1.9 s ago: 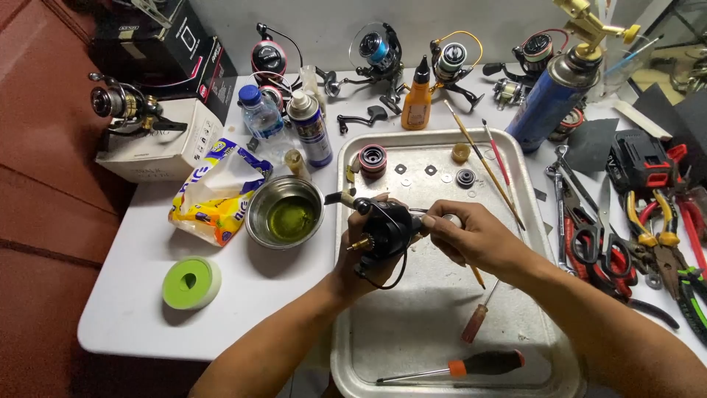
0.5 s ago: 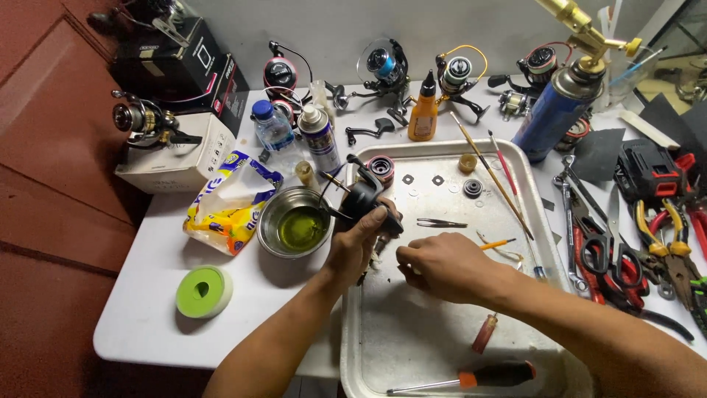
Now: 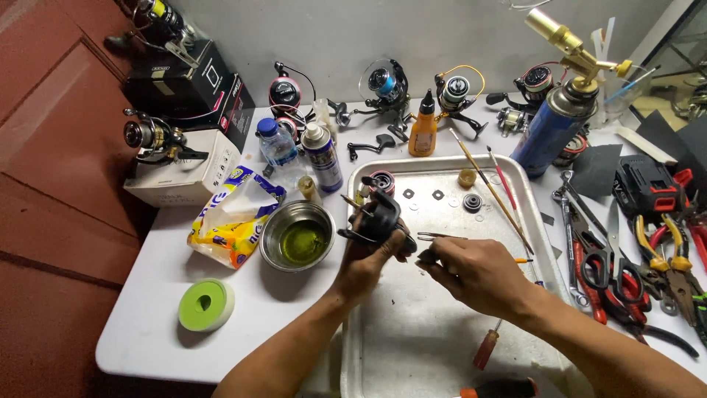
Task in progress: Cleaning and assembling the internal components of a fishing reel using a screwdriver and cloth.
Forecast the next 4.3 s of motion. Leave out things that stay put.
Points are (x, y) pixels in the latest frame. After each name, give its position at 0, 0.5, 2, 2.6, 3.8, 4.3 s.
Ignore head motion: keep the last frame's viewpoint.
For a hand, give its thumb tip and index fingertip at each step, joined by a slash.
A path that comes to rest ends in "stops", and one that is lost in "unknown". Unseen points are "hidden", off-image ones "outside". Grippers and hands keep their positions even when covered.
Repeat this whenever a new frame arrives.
black spinning reel body: (379, 221) (380, 233) (448, 324) (449, 305) stops
small black reel cover cap: (426, 256) (403, 280) (469, 239) (478, 233) (433, 252) (428, 257)
crumpled white cloth: (372, 271) (372, 271) (372, 271) (372, 271) (419, 246) (427, 243)
yellow tester screwdriver: (518, 261) (492, 261) (566, 262) hidden (543, 242) (536, 248)
left hand: (404, 229)/(403, 226) (366, 230)/(390, 215) (468, 352)/(469, 302) (470, 326)/(461, 287) (420, 253)/(423, 237) (430, 262)/(415, 234)
right hand: (429, 266)/(433, 263) (401, 285)/(415, 281) (463, 248)/(475, 253) (470, 243)/(481, 250) (435, 264)/(447, 257) (431, 273)/(440, 253)

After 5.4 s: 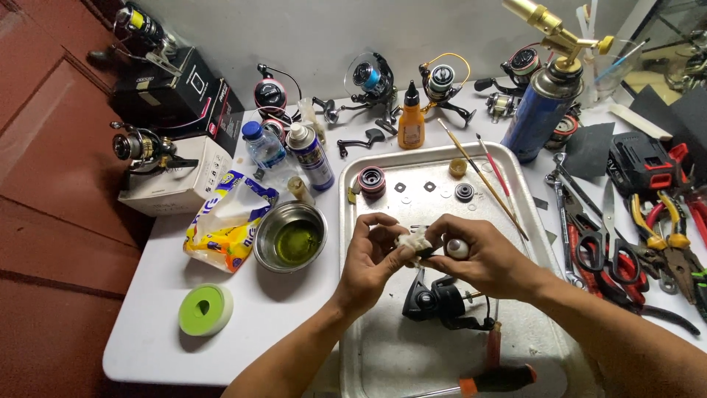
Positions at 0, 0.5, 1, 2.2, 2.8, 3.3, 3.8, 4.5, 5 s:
small black reel cover cap: (422, 252) hidden hidden (408, 231) (422, 247) (390, 244) (397, 252) (405, 264) (428, 262)
crumpled white cloth: (413, 240) (412, 239) (416, 240) (434, 230) (441, 236) (457, 225) (428, 258) (421, 250) (431, 248)
yellow tester screwdriver: (457, 249) (453, 256) (461, 256) (482, 224) (470, 228) (483, 218) (464, 239) (534, 286) (518, 292)
left hand: (408, 249)/(394, 224) (410, 247)/(407, 228) (405, 247)/(397, 225) (397, 232)/(397, 220) (415, 254)/(411, 235) (382, 223)/(386, 216) (418, 251)/(426, 253) (404, 238)/(414, 236) (428, 273)/(429, 237)
right hand: (426, 263)/(423, 250) (423, 257)/(412, 254) (421, 256)/(407, 243) (445, 242)/(431, 222) (435, 247)/(433, 246) (460, 235)/(452, 222) (435, 268)/(421, 233) (492, 258)/(504, 237) (450, 238)/(447, 220)

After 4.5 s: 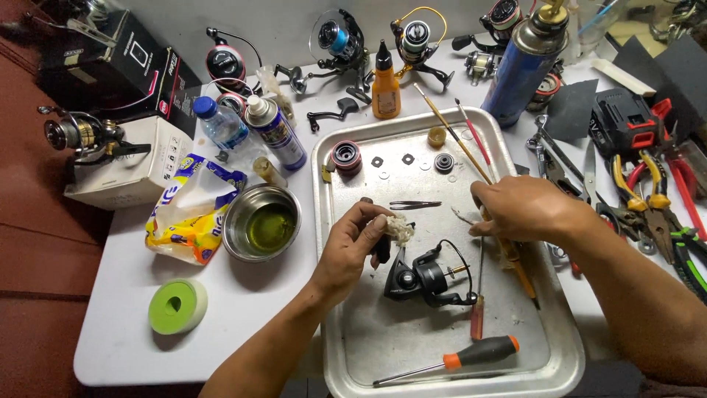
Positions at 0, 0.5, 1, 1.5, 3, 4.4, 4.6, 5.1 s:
small black reel cover cap: (382, 245) (406, 243) (394, 229) hidden hidden hidden hidden (399, 233)
crumpled white cloth: (399, 230) (409, 227) (409, 245) (394, 231) (403, 238) (401, 242) (409, 247) (414, 223)
yellow tester screwdriver: (516, 265) (500, 287) stops
left hand: (379, 218)/(390, 215) (406, 254)/(406, 216) (394, 243)/(382, 197) (404, 251)/(372, 185) (393, 247)/(374, 184) (397, 248)/(376, 200) (393, 248)/(369, 202) (400, 249)/(396, 219)
right hand: (473, 231)/(485, 208) (428, 215)/(425, 195) (408, 236)/(402, 225) (405, 227)/(403, 218) (405, 229)/(399, 223) (394, 247)/(398, 235) (403, 241)/(401, 237) (411, 224)/(405, 221)

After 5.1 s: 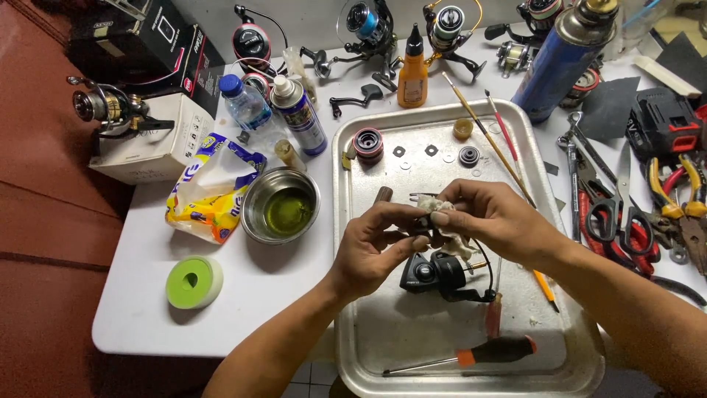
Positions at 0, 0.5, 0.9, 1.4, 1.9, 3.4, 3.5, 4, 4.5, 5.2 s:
small black reel cover cap: (424, 224) (408, 220) (412, 218) (416, 215) hidden (406, 210) (411, 213) (424, 221) (357, 179) (375, 178)
crumpled white cloth: (440, 216) (444, 224) (422, 219) (425, 225) (431, 243) (466, 172) (463, 180) (431, 211) (471, 172) (484, 190)
left hand: (425, 241)/(422, 211) (415, 230)/(416, 209) (414, 226)/(420, 215) (418, 228)/(427, 220) (419, 235)/(425, 225) (396, 217)/(412, 211) (403, 221)/(413, 217) (424, 231)/(423, 216) (360, 190)/(358, 182) (374, 186)/(376, 169)
right hand: (436, 216)/(430, 213) (453, 222)/(429, 215) (431, 233)/(420, 229) (431, 227)/(424, 232) (434, 232)/(423, 225) (469, 172)/(468, 164) (469, 183)/(463, 173) (432, 209)/(429, 196) (467, 171)/(468, 162) (476, 172)/(474, 162)

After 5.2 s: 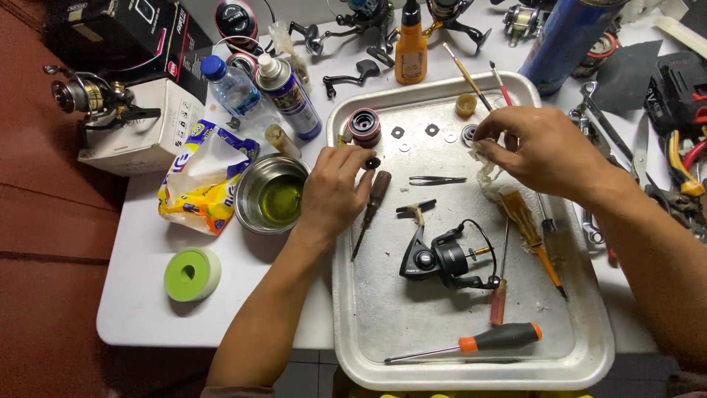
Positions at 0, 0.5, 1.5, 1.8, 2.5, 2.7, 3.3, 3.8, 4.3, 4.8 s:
black spinning reel body: (437, 258) (437, 258) (437, 254) (384, 196) (364, 179) (368, 179) (376, 195) (379, 201) (374, 193) (383, 193)
small black reel cover cap: (371, 163) (367, 172) (359, 175) hidden hidden hidden hidden hidden hidden hidden
crumpled white cloth: (488, 171) (484, 183) (482, 191) (482, 191) (483, 193) (484, 193) (417, 217) (427, 229) (432, 211) (428, 224)
left hand: (371, 171)/(372, 152) (369, 179)/(367, 156) (448, 288)/(454, 227) (383, 201)/(398, 174) (335, 180)/(383, 156) (356, 192)/(377, 159) (401, 213)/(375, 189) (414, 228)/(369, 191) (397, 209)/(362, 180) (397, 201)/(374, 179)
right hand: (479, 152)/(478, 142) (480, 173)/(474, 163) (470, 199)/(463, 173) (472, 180)/(465, 155) (478, 213)/(463, 180) (514, 185)/(478, 182) (410, 226)/(411, 210) (419, 239)/(440, 234) (442, 218)/(434, 220) (428, 233)/(421, 232)

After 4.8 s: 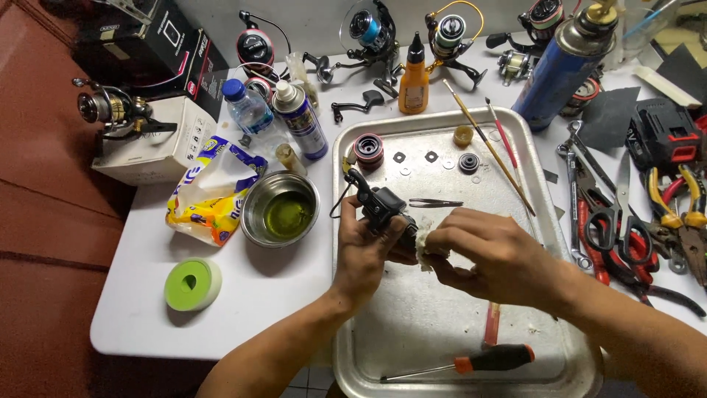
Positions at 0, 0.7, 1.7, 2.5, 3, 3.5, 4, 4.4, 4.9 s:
black spinning reel body: (387, 212) (384, 215) (377, 211) (382, 212) (372, 211) (374, 210) (381, 209) (391, 209) (386, 204)
crumpled white cloth: (429, 241) (427, 235) (419, 223) (435, 204) (412, 224) (427, 226) (410, 238) (420, 236) (429, 238)
left hand: (400, 220)/(378, 199) (410, 226)/(379, 202) (402, 222)/(367, 199) (391, 216)/(375, 199) (396, 218)/(366, 199) (401, 220)/(366, 190) (412, 216)/(388, 197) (418, 222)/(393, 197) (407, 216)/(381, 196)
right hand: (428, 250)/(422, 249) (430, 230)/(426, 226) (426, 232)/(418, 221) (440, 213)/(436, 204) (414, 234)/(413, 222) (432, 235)/(426, 223) (414, 240)/(405, 224) (426, 240)/(426, 225) (441, 231)/(438, 226)

